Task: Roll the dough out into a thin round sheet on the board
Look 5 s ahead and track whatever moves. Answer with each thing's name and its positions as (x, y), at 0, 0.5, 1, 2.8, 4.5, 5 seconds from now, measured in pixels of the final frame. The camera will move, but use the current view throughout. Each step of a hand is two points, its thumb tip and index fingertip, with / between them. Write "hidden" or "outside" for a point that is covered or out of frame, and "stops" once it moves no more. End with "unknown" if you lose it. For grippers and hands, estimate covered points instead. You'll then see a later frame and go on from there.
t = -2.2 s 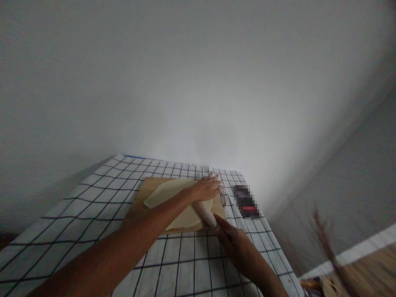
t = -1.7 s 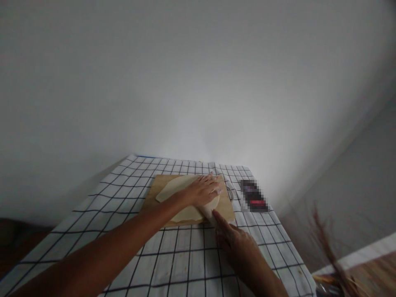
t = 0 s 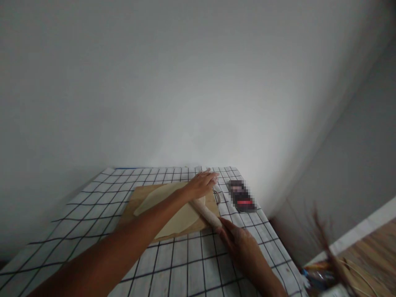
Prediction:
wooden rolling pin: (205, 213) (195, 222) (200, 219) (193, 216) (187, 219) (201, 203)
left hand: (216, 180)/(219, 176) (196, 204)/(205, 196) (207, 199)/(214, 189) (198, 191)/(204, 185) (184, 198)/(193, 188) (213, 172)/(214, 175)
right hand: (222, 229)/(218, 221) (213, 250)/(206, 226) (215, 240)/(211, 225) (208, 235)/(205, 224) (203, 238)/(199, 229) (219, 222)/(217, 210)

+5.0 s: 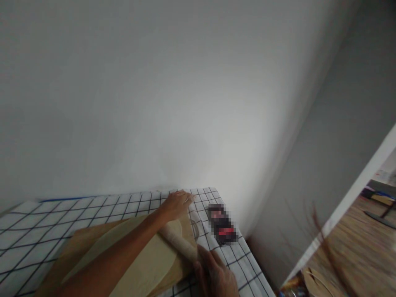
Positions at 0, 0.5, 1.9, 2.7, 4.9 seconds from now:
wooden rolling pin: (176, 241) (169, 252) (142, 264) (158, 228) (168, 197)
left hand: (192, 198)/(193, 201) (184, 211)/(189, 208) unknown
right hand: (198, 265)/(196, 248) (187, 283)/(186, 260) (166, 286)/(166, 272) (178, 238)/(177, 236) (173, 215)/(177, 221)

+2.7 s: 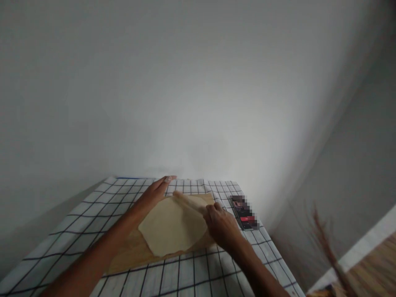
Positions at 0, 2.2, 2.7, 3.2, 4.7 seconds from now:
wooden rolling pin: (192, 205) (199, 183) (197, 182) (197, 185) (195, 187)
right hand: (208, 214)/(206, 213) (203, 197)/(205, 203) (202, 198)/(204, 201) (202, 199)/(204, 204) (202, 201)/(202, 204)

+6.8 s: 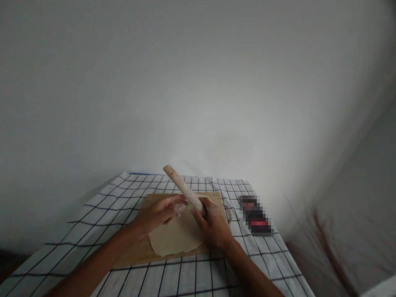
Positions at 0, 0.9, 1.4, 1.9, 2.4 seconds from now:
wooden rolling pin: (185, 191) (191, 185) (191, 188) (190, 188) hidden
left hand: (184, 207)/(189, 202) (180, 186)/(185, 181) (176, 191)/(178, 187) (174, 190)/(176, 188) unknown
right hand: (196, 211)/(195, 204) (205, 206)/(209, 199) (212, 214)/(228, 197) (215, 217)/(232, 199) (215, 217)/(231, 199)

